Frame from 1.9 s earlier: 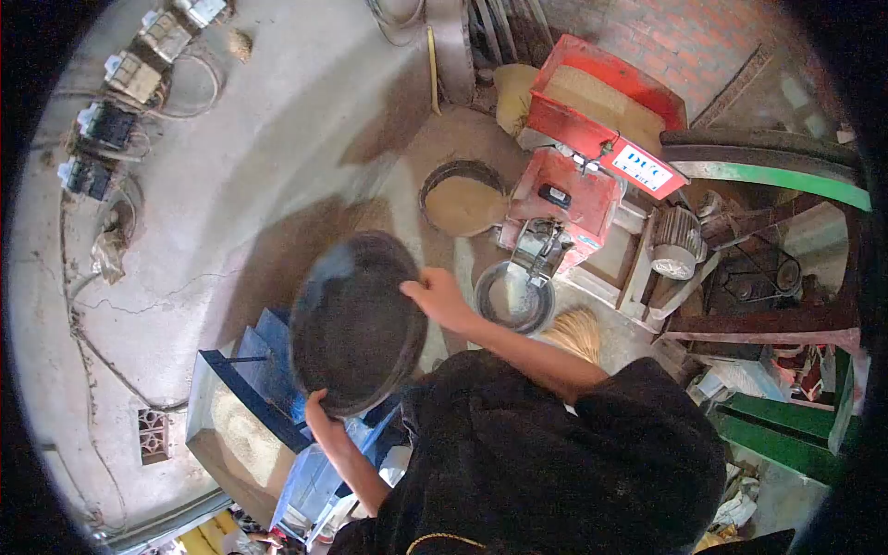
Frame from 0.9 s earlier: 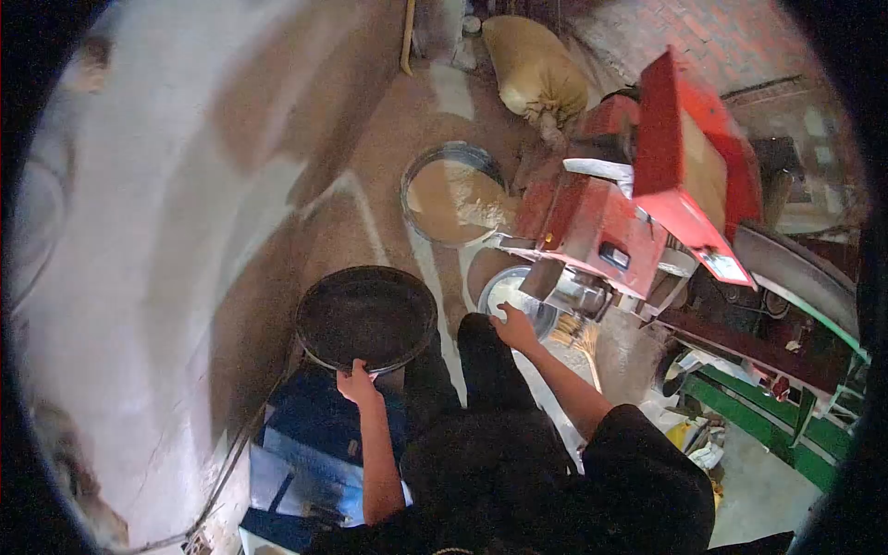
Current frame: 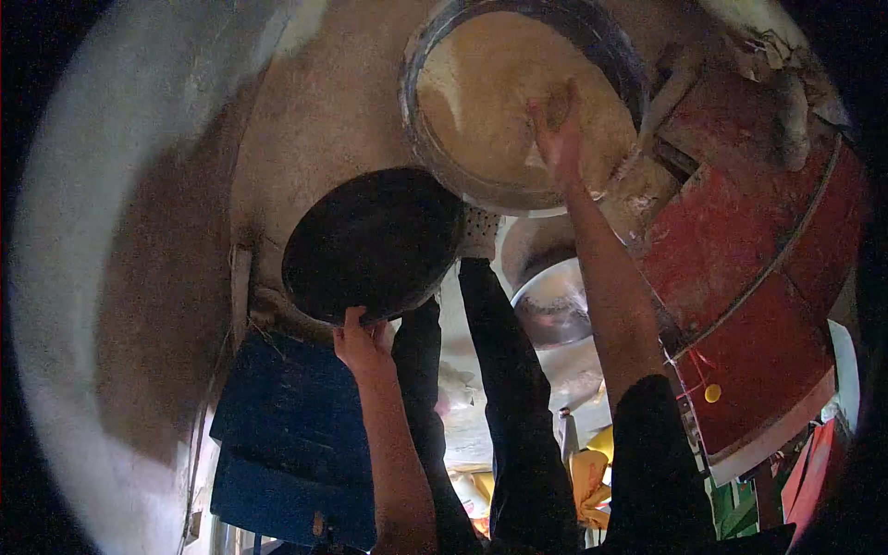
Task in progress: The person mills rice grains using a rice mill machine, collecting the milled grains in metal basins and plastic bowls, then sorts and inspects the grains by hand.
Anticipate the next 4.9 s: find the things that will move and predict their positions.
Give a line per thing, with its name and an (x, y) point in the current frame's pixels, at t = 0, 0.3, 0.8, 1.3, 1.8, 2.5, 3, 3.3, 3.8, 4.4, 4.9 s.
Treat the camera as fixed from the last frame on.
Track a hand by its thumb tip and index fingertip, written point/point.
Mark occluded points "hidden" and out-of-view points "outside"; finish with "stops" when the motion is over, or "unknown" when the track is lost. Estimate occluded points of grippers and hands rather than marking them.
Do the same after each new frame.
black plastic basin: (373, 246) (381, 239) (377, 235) (376, 233) (363, 221) (369, 215) (352, 214) (350, 212) (354, 215) (344, 198) (340, 213)
left hand: (357, 307)/(351, 307) (371, 304)/(363, 302) (356, 294)/(353, 291) (351, 292)/(346, 295) (326, 264)/(319, 265) (331, 246)/(329, 256) (300, 251)/(299, 263) (305, 244)/(299, 262) (324, 254)/(314, 266) (330, 237)/(315, 252) (340, 260)/(324, 275)
right hand: (534, 104)/(575, 84) (550, 107)/(574, 107) (549, 112)/(558, 105) (525, 136)/(554, 130) (496, 64)/(532, 59) (555, 98)/(580, 106) (548, 71)/(561, 79) (500, 61)/(520, 53) (531, 112)/(533, 108) (518, 59)/(539, 51) (544, 102)/(530, 105)

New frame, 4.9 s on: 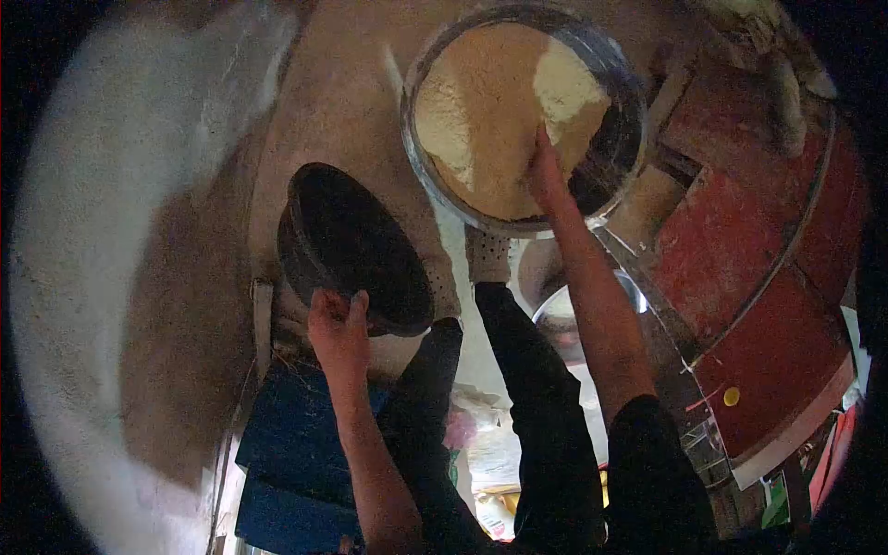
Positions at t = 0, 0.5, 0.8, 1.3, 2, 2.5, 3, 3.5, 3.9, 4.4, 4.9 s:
black plastic basin: (357, 250) (375, 301) (426, 354) (530, 392) (609, 321) (609, 327) (601, 297) (593, 333) hidden hidden hidden
shiny stainless steel basin: (580, 314) (580, 314) (580, 314) (580, 314) (575, 324) (519, 356) (420, 414) (424, 465) outside hidden outside
left hand: (360, 294)/(345, 309) (385, 338)/(379, 353) (406, 419)/(404, 423) (537, 450)/(524, 454) (543, 321)/(537, 313) (489, 386)/(483, 380) (422, 443)/(419, 439) (436, 497)/(432, 491) outside outside outside
right hand: (545, 124)/(531, 128) (563, 152)/(568, 147) (516, 285)/(542, 261) (562, 414)/(556, 410) (605, 385)/(608, 376) (605, 381)/(607, 371) (588, 348)/(599, 337) (568, 354)/(566, 344) outside/(487, 538) unknown

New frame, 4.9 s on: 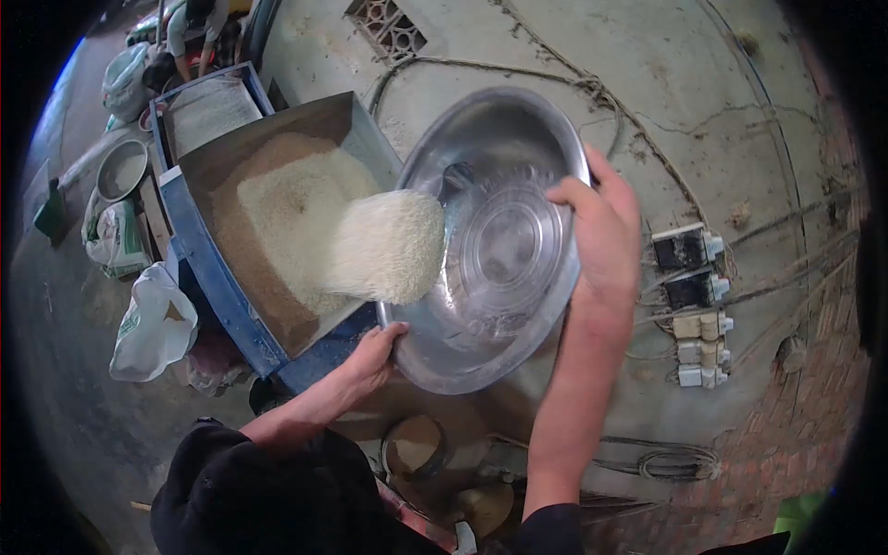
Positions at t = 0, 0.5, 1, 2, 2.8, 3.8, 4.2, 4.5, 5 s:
shiny stainless steel basin: (486, 240) (387, 196) (491, 228) (491, 334) (481, 345) (252, 98) (218, 92) (208, 106) (208, 101)
left hand: (404, 326)/(415, 327) (411, 287)/(426, 281) (395, 305)/(399, 308) (351, 279)/(366, 257) (346, 270)/(354, 246) (173, 122)/(167, 119) (180, 131)/(163, 136) (179, 143)/(154, 155) (181, 137)/(158, 144)
right hand: (565, 183)/(564, 138) (353, 113)/(327, 51) (572, 235)/(601, 178) (583, 395)/(605, 372) (565, 396)/(590, 379) (388, 236)/(398, 228) (392, 235)/(397, 232) (389, 233)/(397, 228) (350, 189)/(369, 208)

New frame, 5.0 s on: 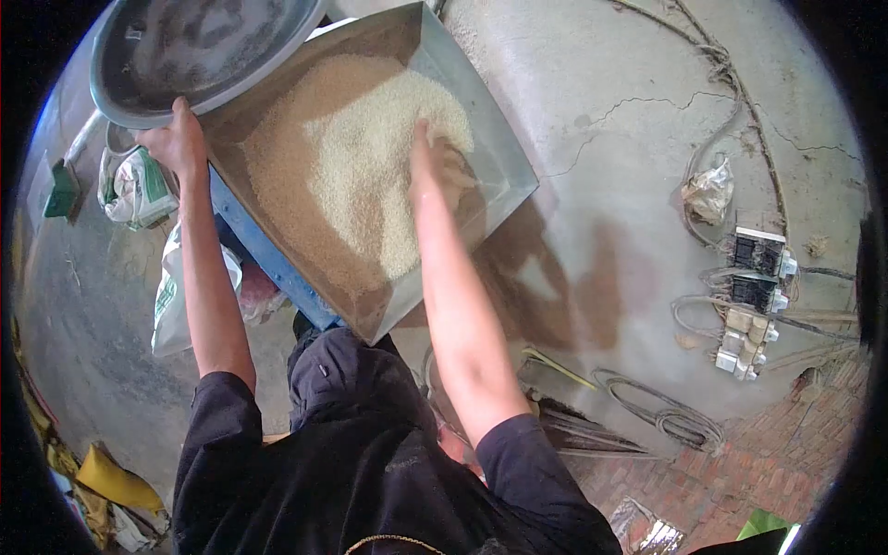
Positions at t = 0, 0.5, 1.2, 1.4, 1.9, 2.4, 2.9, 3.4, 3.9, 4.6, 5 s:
left hand: (183, 95)/(154, 110) (179, 96)/(156, 120) (179, 99)/(153, 117) (178, 99)/(151, 119) (177, 96)/(151, 114) (179, 100)/(153, 120) (178, 96)/(160, 117) (175, 100)/(156, 115) (174, 100)/(168, 116) (178, 98)/(154, 122) (175, 98)/(168, 122)
right hand: (423, 122)/(442, 139) (409, 120)/(417, 124) (343, 110)/(370, 101) (353, 136)/(375, 126) (309, 168)/(332, 161) (324, 157)/(338, 165) (334, 192)/(333, 166) (341, 208)/(328, 183) (329, 266)/(310, 251) (385, 210)/(378, 187) (395, 245)/(385, 224)

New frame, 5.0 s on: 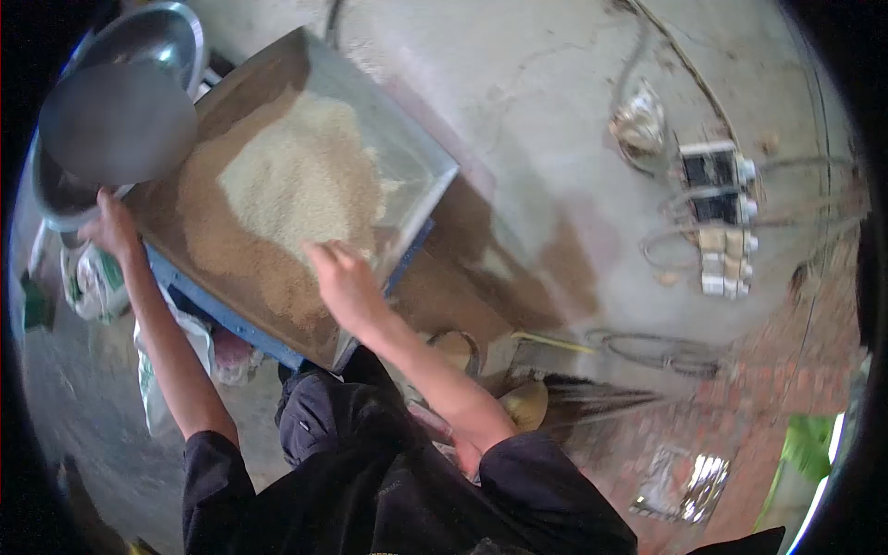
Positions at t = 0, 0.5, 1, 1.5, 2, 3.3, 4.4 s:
shiny stainless steel basin: (118, 118) (99, 86) (320, 364) (445, 441) (457, 423) (469, 306) (479, 325)
left hand: (103, 187)/(103, 211) (68, 162)/(58, 179) unknown
right hand: (321, 267)/(307, 249) (313, 309)/(312, 298) unknown

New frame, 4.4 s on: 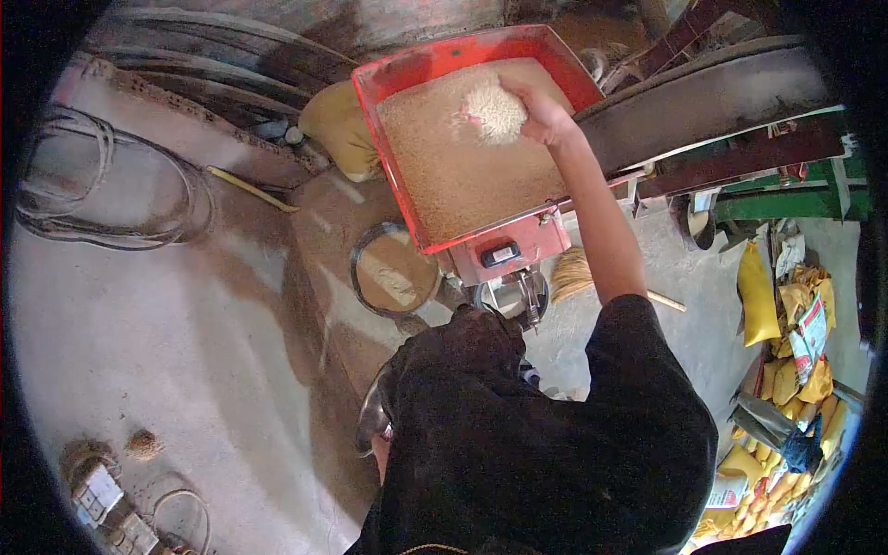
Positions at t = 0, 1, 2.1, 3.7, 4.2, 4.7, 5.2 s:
black plastic basin: (509, 296) (509, 296) (509, 296) (509, 296) (509, 296) (508, 299) (535, 273)
shiny stainless steel basin: (375, 411) (385, 424) (451, 426) (463, 370) (465, 373) (462, 374) (477, 340)
left hand: (389, 432)/(381, 436) (387, 449)/(391, 447) (457, 447)/(454, 450) (472, 393)/(469, 392) (473, 394)/(467, 394) (471, 394)/(466, 393) (486, 360)/(480, 356)
right hand: (498, 81)/(474, 93) (497, 174)/(494, 166) (535, 371)/(538, 376) (496, 297)/(498, 288) (517, 289)/(515, 295) (526, 309)/(530, 309) (542, 325)/(550, 324)

